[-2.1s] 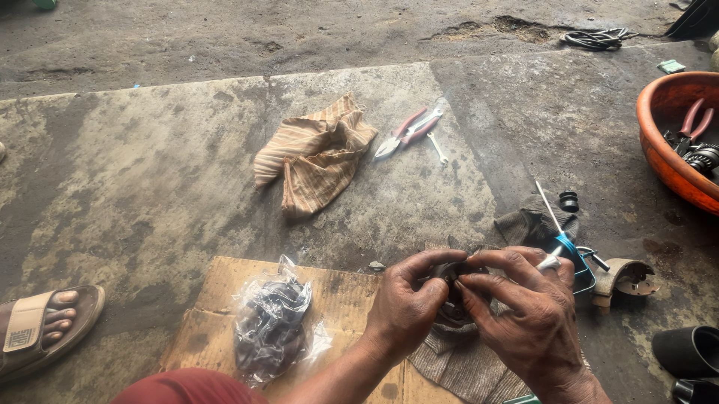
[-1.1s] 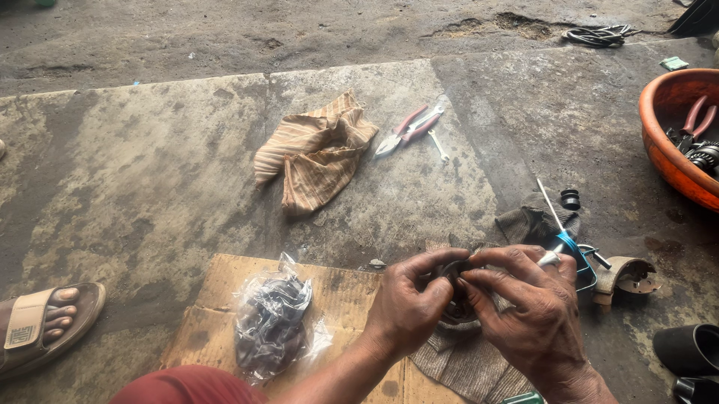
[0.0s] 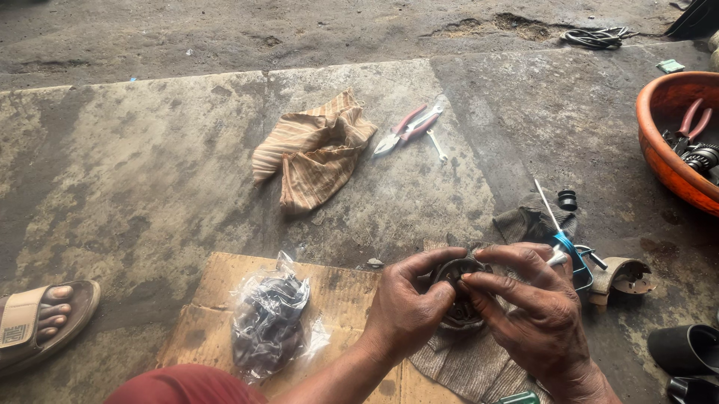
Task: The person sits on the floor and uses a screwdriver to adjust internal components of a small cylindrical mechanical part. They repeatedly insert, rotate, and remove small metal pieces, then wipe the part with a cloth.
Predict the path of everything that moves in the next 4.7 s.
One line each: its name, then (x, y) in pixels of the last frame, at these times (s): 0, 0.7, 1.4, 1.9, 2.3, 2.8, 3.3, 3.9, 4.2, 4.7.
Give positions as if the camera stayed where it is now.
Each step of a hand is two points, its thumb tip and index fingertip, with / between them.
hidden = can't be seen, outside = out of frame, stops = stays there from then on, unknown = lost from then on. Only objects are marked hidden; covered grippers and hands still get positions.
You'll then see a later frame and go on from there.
round metal motor end cap: (460, 287) (461, 289) (457, 298) (459, 300) (713, 326) (712, 332) (514, 297) (473, 309) (461, 299) (472, 303)
white cigarette: (556, 259) (557, 261) (544, 261) hidden hidden hidden hidden (548, 274) (534, 267) hidden
left hand: (445, 286)/(461, 255) (447, 287)/(462, 257) (473, 303)/(472, 283) (462, 294)/(462, 275) outside outside/(718, 317) (512, 292)/(514, 268) (474, 309)/(473, 278) (458, 291)/(462, 272) (471, 289)/(474, 279)
right hand: (467, 299)/(465, 285) (468, 299)/(469, 283) (473, 296)/(477, 288) (515, 265)/(503, 259) (503, 289)/(497, 278) (497, 285)/(503, 278) (546, 305)/(567, 304) (481, 297)/(487, 289) (472, 285)/(477, 281) (481, 287)/(476, 281)

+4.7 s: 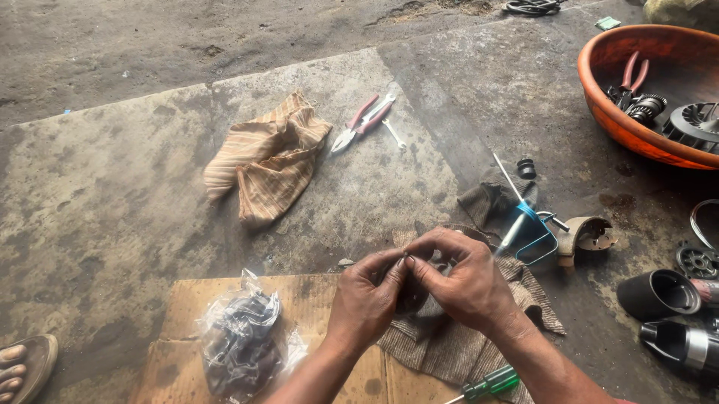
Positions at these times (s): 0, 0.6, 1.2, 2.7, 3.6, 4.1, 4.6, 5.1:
left hand: (406, 266)/(411, 256) (403, 267)/(407, 262) (402, 268)/(404, 258) (388, 274)/(411, 251) stops
right hand: (414, 263)/(411, 258) (422, 267)/(418, 259) (420, 269)/(419, 264) (409, 289)/(418, 278) (417, 288)/(426, 286) (409, 291)/(417, 282) (406, 290)/(416, 281) (406, 286)/(413, 275)

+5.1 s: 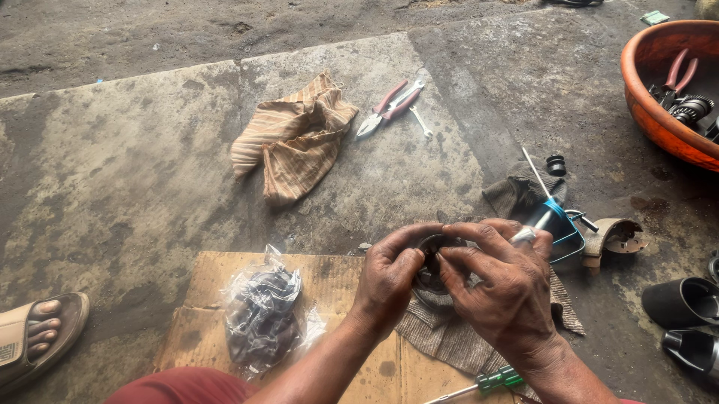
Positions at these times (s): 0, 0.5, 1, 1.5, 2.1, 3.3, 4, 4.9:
round metal motor end cap: (438, 259) (439, 268) (437, 273) (437, 277) (412, 255) (421, 265) (433, 273) (440, 279)
green-handled screwdriver: (482, 385) (482, 385) (482, 385) (482, 385) (481, 384) (564, 223) (528, 236) (521, 285)
left hand: (416, 253)/(440, 233) (422, 257)/(441, 235) (438, 273)/(447, 248) (444, 268)/(451, 254) (415, 247)/(422, 238) (426, 255)/(430, 250) (437, 262)/(441, 258) (443, 267)/(449, 259)
right hand: (437, 268)/(444, 258) (445, 263)/(444, 257) (444, 269)/(449, 265) (443, 268)/(457, 271) (515, 390)/(515, 361) (509, 236)/(506, 235) (473, 256)/(477, 246) (450, 272)/(456, 267)

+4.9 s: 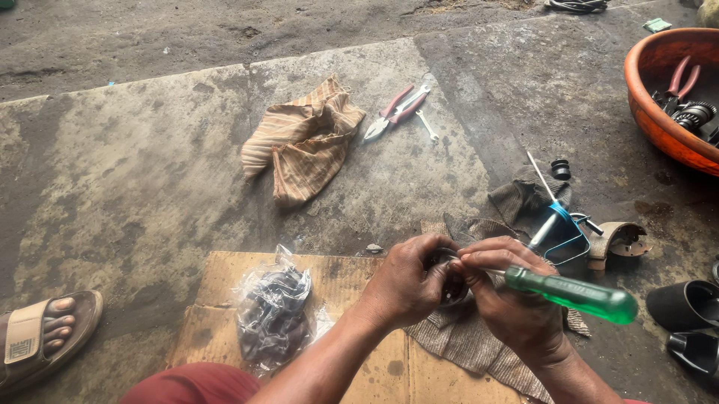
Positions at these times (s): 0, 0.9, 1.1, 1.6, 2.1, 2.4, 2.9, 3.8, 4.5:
round metal motor end cap: (447, 276) (454, 274) (448, 269) (412, 243) (420, 247) (428, 248) (438, 252) (444, 253) (448, 265)
green-handled screwdriver: (528, 282) (542, 288) (540, 293) (468, 332) (484, 378) stops
left hand: (450, 265)/(456, 257) (456, 261)/(459, 253) (447, 257)/(451, 246) (391, 234)/(409, 217) (396, 237)/(417, 216) (403, 242)/(423, 220) (420, 252)/(437, 227) (424, 240)/(440, 222) (433, 242)/(451, 227)
right hand: (457, 270)/(464, 264) (461, 268)/(474, 258) (463, 270)/(476, 259) (513, 354)/(500, 345) (471, 266)/(468, 262) (452, 273)/(449, 264) (440, 276)/(437, 267) (441, 276)/(439, 260) (446, 277)/(449, 267)

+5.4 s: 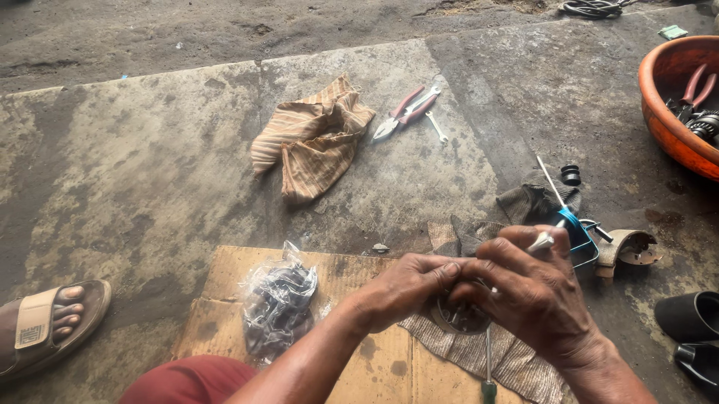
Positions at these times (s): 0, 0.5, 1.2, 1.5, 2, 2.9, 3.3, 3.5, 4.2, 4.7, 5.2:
round metal motor end cap: (458, 301) (461, 288) (462, 290) (462, 289) (466, 283) (459, 283) (461, 284) (460, 284) (462, 284) (465, 285) (468, 295)
white cigarette: (540, 242) (514, 242) (521, 245) (524, 241) (522, 242) (518, 244) hidden hidden hidden hidden hidden
left hand: (455, 261)/(475, 262) (446, 275)/(453, 262) (461, 280)/(462, 267) (456, 274)/(470, 262) (451, 268)/(466, 258) (449, 266)/(464, 251) (444, 266)/(464, 250) (445, 265)/(466, 249) (442, 264)/(467, 246) (445, 265)/(474, 251) (450, 275)/(483, 259)
right hand: (453, 294)/(455, 276) (460, 288)/(458, 256) (464, 283)/(464, 261) (467, 282)/(461, 258) (480, 274)/(474, 261) (469, 304)/(457, 286) (497, 297)/(473, 280) (500, 299)/(481, 282) (502, 284)/(491, 274) (490, 284)/(482, 273) (476, 294)/(482, 290)

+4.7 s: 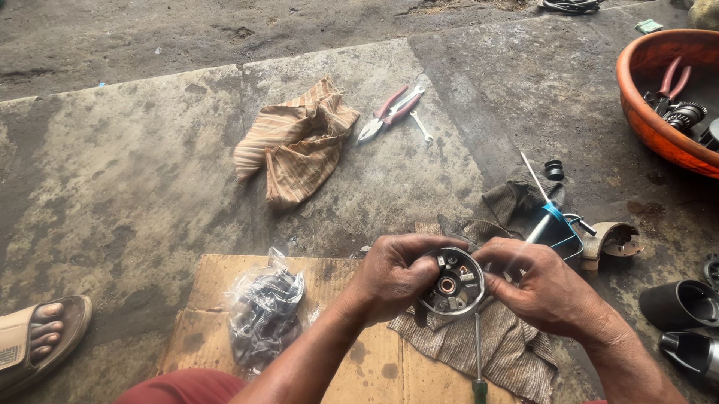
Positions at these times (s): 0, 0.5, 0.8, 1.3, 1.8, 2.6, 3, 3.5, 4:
round metal motor end cap: (452, 282) (455, 292) (464, 293) (396, 242) (389, 236) (418, 256) (445, 279) (441, 279) (437, 280)
greasy grey striped rag: (485, 323) (485, 323) (485, 323) (471, 302) (525, 300) stops
left hand: (431, 263)/(460, 248) (436, 273)/(469, 255) (443, 276)/(471, 260) (380, 233)/(391, 216) (378, 226)/(387, 210) (408, 246)/(417, 226) (418, 275)/(435, 258) (423, 272)/(431, 252) (423, 268)/(439, 246)
right hand: (476, 280)/(469, 269) (463, 290)/(470, 286) (464, 308)/(465, 292) (473, 297)/(477, 259) (533, 216)/(479, 179) (407, 278)/(307, 297) (401, 281)/(309, 304) (399, 283)/(308, 302) (388, 325)/(309, 312)

